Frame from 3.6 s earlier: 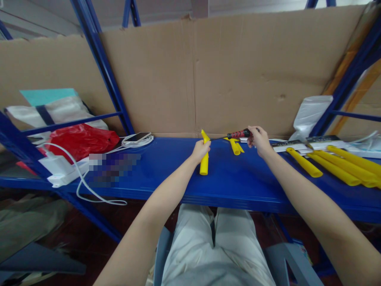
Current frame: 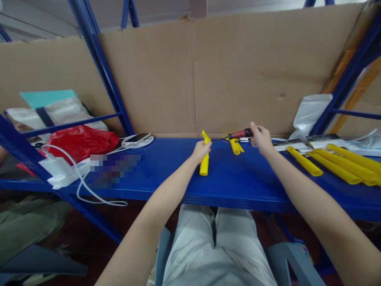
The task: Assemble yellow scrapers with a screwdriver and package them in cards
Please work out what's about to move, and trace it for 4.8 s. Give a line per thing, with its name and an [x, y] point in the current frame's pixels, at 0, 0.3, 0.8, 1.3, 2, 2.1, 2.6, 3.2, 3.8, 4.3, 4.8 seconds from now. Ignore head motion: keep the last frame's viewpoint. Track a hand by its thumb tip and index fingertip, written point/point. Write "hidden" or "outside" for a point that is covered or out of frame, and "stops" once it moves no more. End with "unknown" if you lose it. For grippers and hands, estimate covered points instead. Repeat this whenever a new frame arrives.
yellow T-shaped scraper: [205, 155] [206, 155] [205, 155] [203, 155] [204, 156] [204, 156] [204, 155] [207, 155] [212, 157] stops
red and black screwdriver: [239, 134] [238, 134] [238, 134] [235, 136] [238, 135] [238, 135] [239, 135] [219, 151] [222, 156] stops
left hand: [210, 144]/[211, 146] [210, 145]/[211, 146] [210, 144]/[211, 146] [209, 144]/[209, 145] [209, 145]/[211, 146] [209, 145]/[211, 146] [209, 145]/[211, 146] [212, 145]/[213, 147] [220, 150]/[220, 151] stops
right hand: [248, 122]/[251, 130] [246, 123]/[250, 129] [246, 123]/[250, 131] [243, 125]/[246, 132] [245, 123]/[249, 130] [245, 123]/[249, 129] [249, 125]/[251, 129] [226, 150]/[230, 149] [225, 146]/[226, 145] [228, 145]/[228, 146] [228, 146]/[229, 146]

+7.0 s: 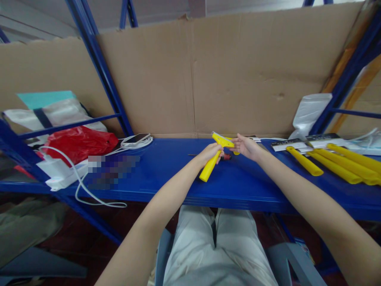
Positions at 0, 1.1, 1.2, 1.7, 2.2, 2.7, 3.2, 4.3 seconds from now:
yellow T-shaped scraper: [214, 157] [212, 157] [212, 157] [211, 157] [210, 156] [207, 154] stops
red and black screwdriver: [224, 156] [224, 156] [224, 156] [224, 156] [224, 156] [218, 153] [218, 153] [236, 133]
left hand: [223, 149]/[225, 147] [218, 147]/[221, 146] [218, 148]/[220, 146] [219, 150]/[220, 148] [217, 148]/[212, 141] [211, 147]/[206, 140] [210, 146]/[205, 139] [213, 150]/[208, 143]
right hand: [236, 134]/[232, 140] [263, 136]/[252, 137] [263, 137]/[253, 137] [260, 137]/[253, 136] [238, 139]/[238, 138] [221, 158]/[218, 150] [221, 155]/[219, 152] [249, 120]/[249, 128]

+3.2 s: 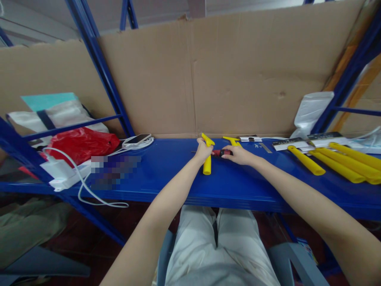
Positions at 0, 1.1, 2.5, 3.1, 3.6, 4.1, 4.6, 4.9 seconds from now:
red and black screwdriver: [218, 153] [237, 133] hidden [238, 132] stops
right hand: [222, 155]/[219, 151] [250, 120]/[250, 128] unknown

